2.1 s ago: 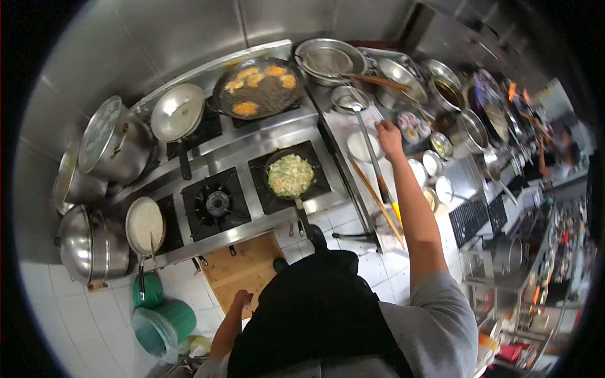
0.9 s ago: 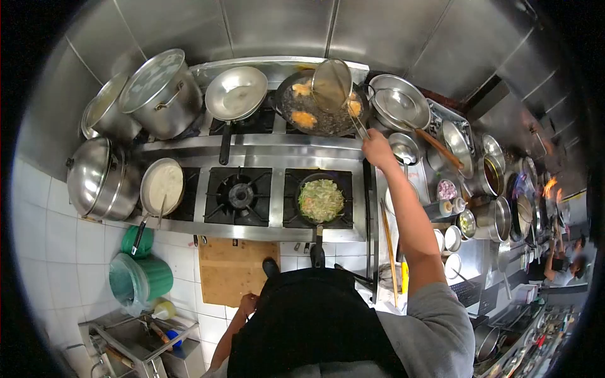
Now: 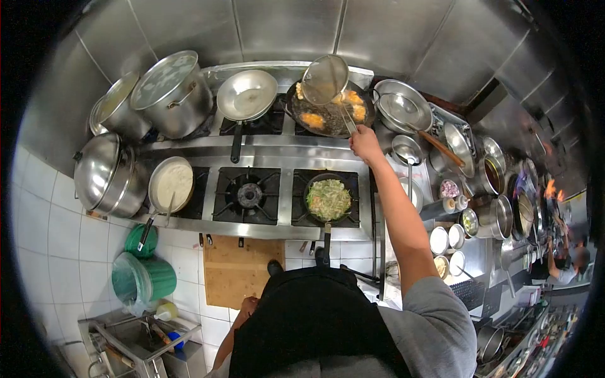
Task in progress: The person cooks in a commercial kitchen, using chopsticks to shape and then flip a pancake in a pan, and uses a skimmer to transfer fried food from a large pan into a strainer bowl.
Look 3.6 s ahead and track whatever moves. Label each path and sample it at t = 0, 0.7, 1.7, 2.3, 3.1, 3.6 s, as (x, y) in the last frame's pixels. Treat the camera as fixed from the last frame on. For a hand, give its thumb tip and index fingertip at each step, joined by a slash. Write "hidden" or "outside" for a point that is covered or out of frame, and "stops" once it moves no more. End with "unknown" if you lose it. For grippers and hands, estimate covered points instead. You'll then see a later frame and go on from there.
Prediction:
wire mesh skimmer: (326, 81) (352, 96) (358, 93) (368, 89) (360, 92) (378, 89)
right hand: (353, 130)/(350, 131) (394, 151)/(390, 150) (400, 153)/(395, 153) (406, 138)/(406, 137) (399, 143)/(394, 143) (419, 142)/(418, 141)

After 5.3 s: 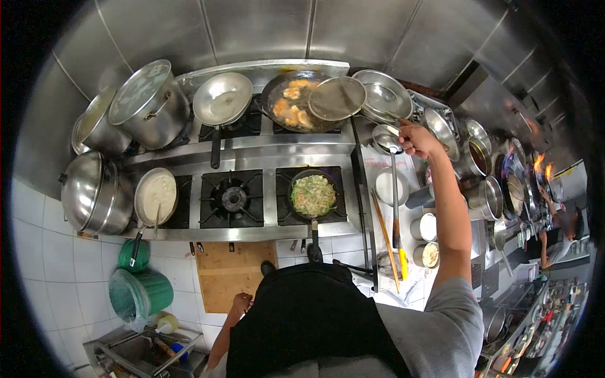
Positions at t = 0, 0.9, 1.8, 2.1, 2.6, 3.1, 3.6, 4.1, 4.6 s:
wire mesh skimmer: (338, 99) (349, 70) (340, 68) (337, 72) (332, 77) (323, 71) (312, 60) (307, 76) (296, 76)
left hand: (249, 294)/(250, 295) (181, 338)/(177, 330) (200, 309)/(203, 306) (200, 331)/(198, 330) (253, 298)/(253, 299) (254, 296)/(254, 297) (253, 294)/(254, 296) stops
right hand: (401, 131)/(402, 133) (389, 111)/(390, 114) (395, 105)/(393, 101) (389, 103)/(388, 103) (383, 109)/(382, 111) (377, 106)/(374, 107) (378, 101)/(373, 95) (365, 111)/(364, 111) (360, 111)/(357, 112)

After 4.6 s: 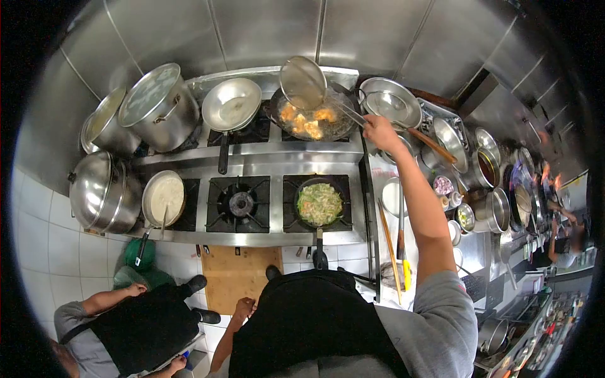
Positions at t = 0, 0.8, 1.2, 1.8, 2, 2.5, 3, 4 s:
wire mesh skimmer: (304, 84) (327, 101) (329, 100) (362, 86) (393, 99) (387, 106) stops
left hand: (254, 296)/(256, 298) (252, 294)/(253, 295) (253, 295)/(254, 297) (253, 297)/(253, 298) (253, 300)/(253, 301) (273, 282)/(273, 284) (248, 290)/(246, 294) (246, 288)/(242, 289)
right hand: (367, 122)/(365, 122) (397, 158)/(392, 152) (400, 163)/(393, 156) (406, 161)/(401, 154) (416, 155)/(413, 158) (423, 175)/(421, 175) (316, 245)/(313, 248) (327, 239)/(326, 244)

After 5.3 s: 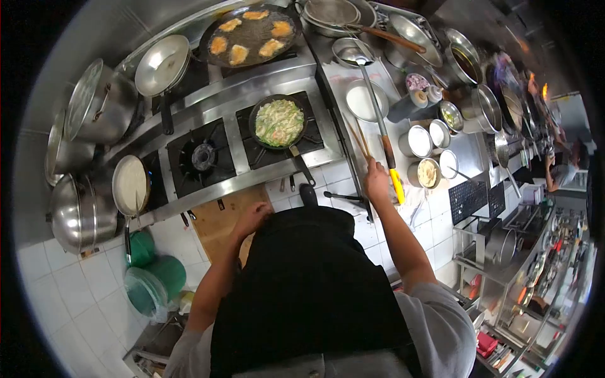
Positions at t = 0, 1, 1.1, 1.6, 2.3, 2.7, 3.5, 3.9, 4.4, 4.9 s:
long wooden chopstick: (369, 165) (233, 182) (236, 181) (229, 183) (220, 168) (226, 156) (235, 170) (238, 172) (229, 175) (266, 183)
long wooden chopstick: (373, 163) (360, 134) (358, 130) (348, 118) (344, 113) (349, 118) (356, 109) (355, 112) (325, 156) (273, 193)
left hand: (267, 205)/(269, 207) (250, 162)/(248, 163) (251, 167)/(248, 167) (243, 167)/(240, 169) (233, 151)/(230, 154) (241, 140)/(240, 141) (254, 148)/(250, 150) (256, 155)/(252, 157) (227, 147)/(234, 149) (263, 162)/(267, 163)
right hand: (371, 169)/(370, 157) (344, 131)/(345, 130) (340, 129)/(341, 129) (334, 119)/(334, 119) (327, 109)/(329, 110) (330, 111)/(331, 113) (338, 105)/(340, 105) (339, 109)/(342, 107) (321, 146)/(318, 144) (276, 195)/(270, 193)

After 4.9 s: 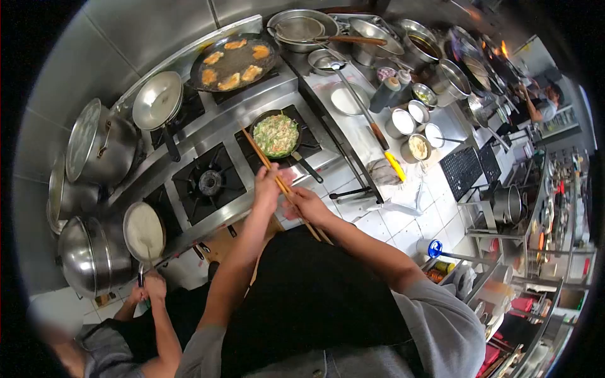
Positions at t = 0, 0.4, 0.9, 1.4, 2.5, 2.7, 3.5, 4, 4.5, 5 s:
long wooden chopstick: (280, 184) (300, 174) (304, 124) (359, 147) stops
long wooden chopstick: (288, 192) (305, 179) (306, 123) (361, 146) stops
left hand: (274, 163)/(278, 164) (302, 158)/(308, 161) (319, 165)/(322, 163) (277, 258)/(269, 261) (308, 203)/(305, 202) (315, 209)/(313, 208) (320, 264)/(317, 261) (331, 259)/(325, 259) (305, 343)/(305, 339) (306, 334)/(305, 330)
right hand: (293, 190)/(286, 191) (304, 187)/(299, 183) (335, 174)/(332, 174) (381, 177)/(381, 172) (329, 212)/(333, 203) (349, 234)/(352, 230) (283, 314)/(279, 314) (275, 322)/(271, 317) (261, 350)/(259, 332) (297, 351)/(290, 340)

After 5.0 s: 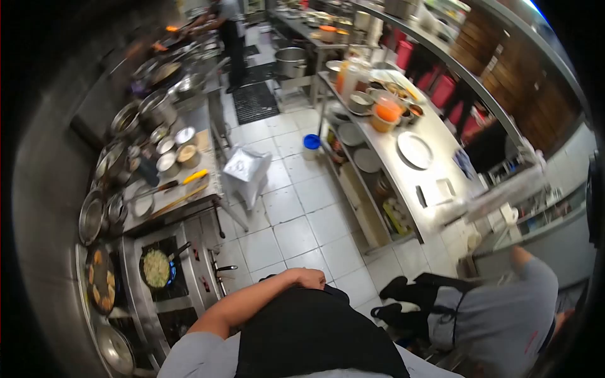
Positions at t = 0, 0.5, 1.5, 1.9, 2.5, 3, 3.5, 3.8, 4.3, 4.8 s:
wire mesh skimmer: (91, 217) (91, 217) (91, 217) (91, 217) (91, 217) (91, 217) (91, 220) (80, 217) (88, 258) (101, 268)
left hand: (320, 289)/(318, 289) (277, 280)/(273, 282) (120, 233)/(112, 233) (74, 207)/(85, 215) outside (272, 321)/(274, 322) (244, 303)/(246, 304) (233, 297)/(237, 298) (260, 305)/(262, 304) (257, 312)/(259, 310)
right hand: (364, 297)/(356, 303) (330, 260)/(331, 265) (260, 216)/(266, 219) (192, 218)/(198, 220) (180, 244)/(180, 240) (114, 198)/(116, 191) (105, 201)/(107, 205) (100, 202)/(101, 205) (102, 216)/(104, 219) (108, 229)/(108, 230)

